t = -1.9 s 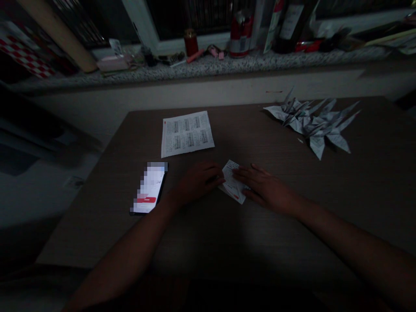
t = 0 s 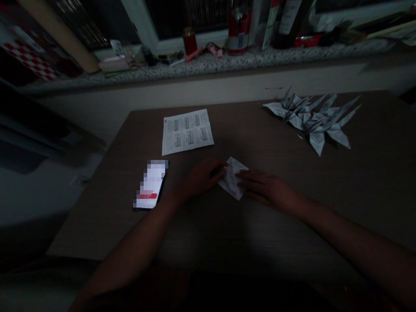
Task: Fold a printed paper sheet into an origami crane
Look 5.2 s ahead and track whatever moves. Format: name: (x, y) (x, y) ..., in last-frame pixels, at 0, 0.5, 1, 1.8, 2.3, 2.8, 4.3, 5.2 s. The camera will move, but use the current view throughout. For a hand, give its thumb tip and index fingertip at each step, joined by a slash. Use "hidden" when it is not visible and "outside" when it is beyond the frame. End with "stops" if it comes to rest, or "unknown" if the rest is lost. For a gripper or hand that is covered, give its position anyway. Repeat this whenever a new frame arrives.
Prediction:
left hand: (225, 174)/(228, 167) (223, 183)/(226, 184) (228, 183)/(225, 182) (223, 173)/(220, 173) (233, 189)/(235, 177) (235, 196)/(237, 176) (238, 202)/(241, 179) (237, 202)/(240, 179)
right hand: (247, 193)/(237, 188) (248, 199)/(239, 188) (250, 196)/(239, 189) (244, 200)/(233, 187) (247, 198)/(237, 183) (245, 189)/(237, 173) (250, 192)/(238, 179) (249, 191)/(239, 180)

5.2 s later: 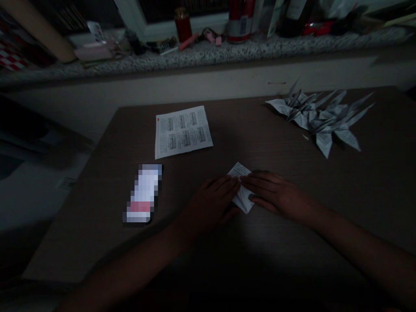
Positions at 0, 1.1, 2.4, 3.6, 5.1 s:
left hand: (240, 211)/(243, 185) (237, 213)/(241, 189) (236, 230)/(246, 203) (243, 247)/(252, 215) (230, 216)/(242, 198)
right hand: (252, 198)/(241, 186) (250, 192)/(238, 183) (248, 192)/(237, 183) (248, 193)/(237, 182) (246, 207)/(236, 180)

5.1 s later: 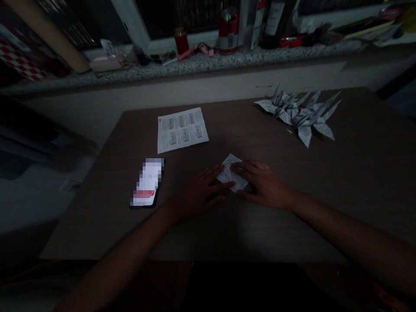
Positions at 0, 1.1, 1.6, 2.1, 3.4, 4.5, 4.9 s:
left hand: (224, 200)/(235, 184) (226, 205)/(240, 189) (226, 205)/(240, 189) (221, 192)/(228, 176) (226, 188)/(227, 174) (224, 184)/(225, 173) (223, 178)/(225, 173)
right hand: (239, 192)/(229, 169) (239, 189)/(229, 169) (239, 188)/(230, 170) (236, 188)/(228, 170) (241, 179)/(234, 164) (243, 184)/(237, 175) (246, 174)/(235, 166)

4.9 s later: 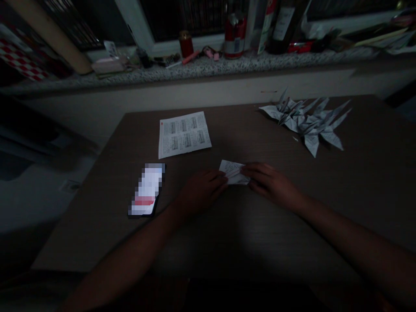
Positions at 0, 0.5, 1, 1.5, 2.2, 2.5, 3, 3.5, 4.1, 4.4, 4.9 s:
small folded printed paper: (235, 173) (236, 173) (241, 174) (232, 176) (231, 176) (232, 176) (236, 180) (238, 183) stops
left hand: (226, 186)/(228, 181) (223, 186)/(228, 180) (222, 176)/(220, 169) (218, 178)/(218, 178) (226, 193)/(229, 179) (227, 192)/(229, 179) (233, 203)/(236, 189) (235, 207)/(239, 193) stops
right hand: (250, 183)/(239, 174) (251, 181)/(243, 177) (253, 173)/(250, 166) (247, 183)/(240, 173) (246, 195)/(238, 183) (249, 195)/(241, 184) (254, 183)/(244, 179) (248, 177)/(245, 176) stops

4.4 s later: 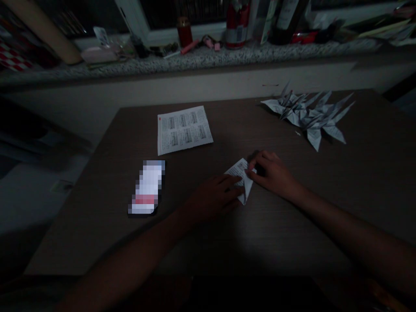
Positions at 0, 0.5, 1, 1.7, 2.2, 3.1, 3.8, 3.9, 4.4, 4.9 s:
left hand: (239, 204)/(244, 192) (239, 204)/(244, 191) (239, 204)/(248, 191) (237, 216)/(250, 202) (236, 223)/(250, 206) (236, 224)/(248, 204) (243, 222)/(249, 193) stops

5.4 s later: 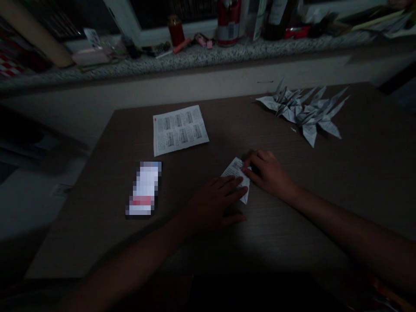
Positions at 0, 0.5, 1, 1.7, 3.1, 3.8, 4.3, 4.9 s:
left hand: (246, 222)/(248, 192) (245, 220)/(249, 191) (237, 203)/(242, 182) (234, 177)/(237, 161) (241, 205)/(248, 184) (240, 204)/(246, 184) (241, 201)/(244, 180) (239, 197)/(243, 180)
right hand: (245, 169)/(245, 167) (251, 193)/(239, 176) (251, 192)/(240, 177) (251, 193)/(241, 177) (257, 194)/(245, 184) (261, 173)/(252, 165) (249, 174)/(253, 175) (249, 184)/(252, 182)

